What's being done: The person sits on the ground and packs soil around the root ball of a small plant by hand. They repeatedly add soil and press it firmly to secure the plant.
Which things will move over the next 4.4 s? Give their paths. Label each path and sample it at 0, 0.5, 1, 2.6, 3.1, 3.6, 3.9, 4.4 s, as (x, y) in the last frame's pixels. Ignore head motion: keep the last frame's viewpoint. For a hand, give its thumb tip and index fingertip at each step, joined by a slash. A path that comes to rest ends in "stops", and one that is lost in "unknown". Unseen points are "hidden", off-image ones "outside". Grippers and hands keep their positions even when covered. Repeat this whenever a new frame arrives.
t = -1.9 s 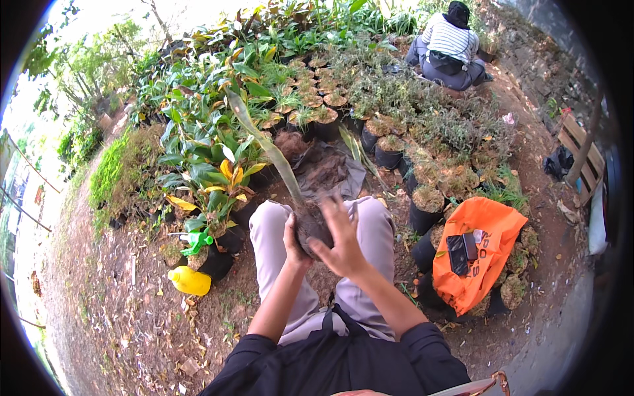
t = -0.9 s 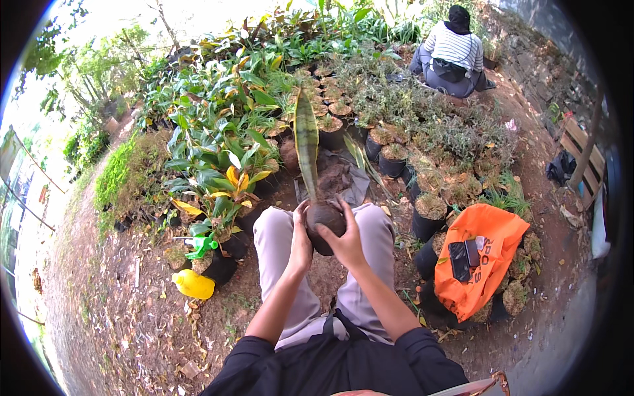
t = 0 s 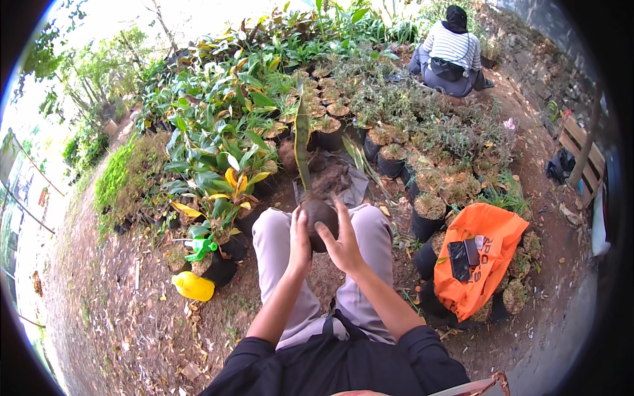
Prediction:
left hand: (300, 211)/(306, 204) (292, 208)/(324, 197) (291, 207)/(310, 199) (298, 215)/(313, 207) (293, 221)/(317, 203) (290, 207)/(308, 195) (292, 212)/(316, 199) (294, 215)/(318, 206)
right hand: (314, 226)/(331, 198) (310, 234)/(336, 192) (317, 225)/(340, 190) (316, 233)/(335, 202) (308, 244)/(333, 198) (317, 224)/(335, 192) (319, 228)/(335, 196) (318, 233)/(324, 201)

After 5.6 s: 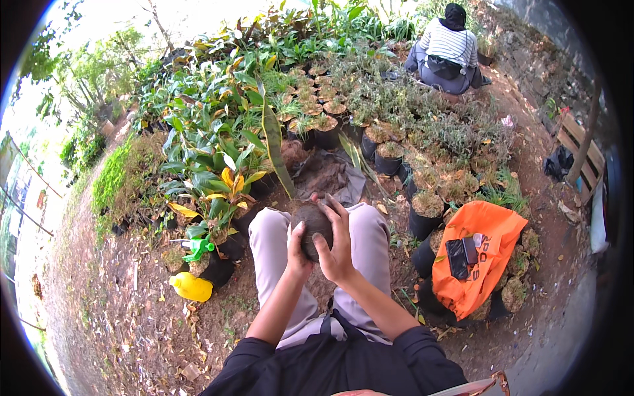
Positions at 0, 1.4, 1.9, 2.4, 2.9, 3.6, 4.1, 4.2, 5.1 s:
snake plant with soil root ball: (310, 221) (295, 232) (301, 232) (307, 228) (323, 200) (317, 213) (316, 215) (315, 213) (318, 222)
left hand: (298, 223)/(310, 206) (264, 230)/(302, 200) (272, 230)/(305, 202) (279, 223)/(308, 210) (291, 202)/(300, 189) (292, 204)/(318, 193) (299, 203)/(314, 199) (294, 202)/(312, 197) (303, 211)/(320, 205)
right hand: (312, 236)/(325, 203) (302, 249)/(313, 206) (321, 242)/(331, 199) (315, 240)/(329, 200) (317, 221)/(337, 188) (306, 238)/(323, 194) (310, 232)/(321, 198) (311, 231)/(327, 195) (310, 236)/(321, 203)

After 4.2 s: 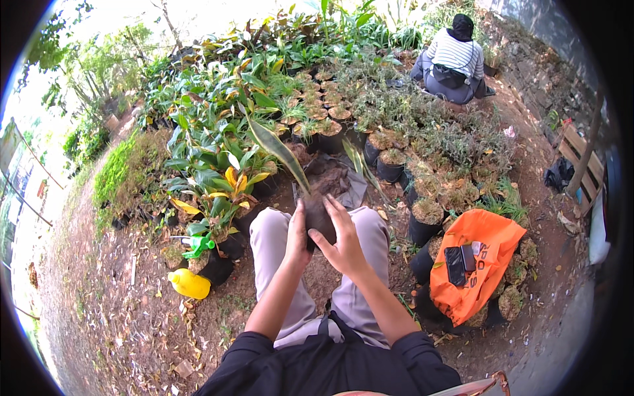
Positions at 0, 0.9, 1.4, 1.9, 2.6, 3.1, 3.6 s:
snake plant with soil root ball: (317, 214) (320, 223) (320, 223) (317, 217) (318, 215) (316, 230) (312, 228)
left hand: (297, 202)/(314, 199) (305, 212)/(322, 207) (306, 208)/(323, 207) (317, 214)/(317, 206) (283, 205)/(320, 191) (299, 220)/(321, 212) (300, 223)/(319, 211)
right hand: (313, 232)/(330, 197) (312, 236)/(323, 204) (317, 237)/(338, 199) (315, 236)/(341, 196) (309, 241)/(339, 196) (348, 227)/(373, 177) (339, 234)/(349, 186)

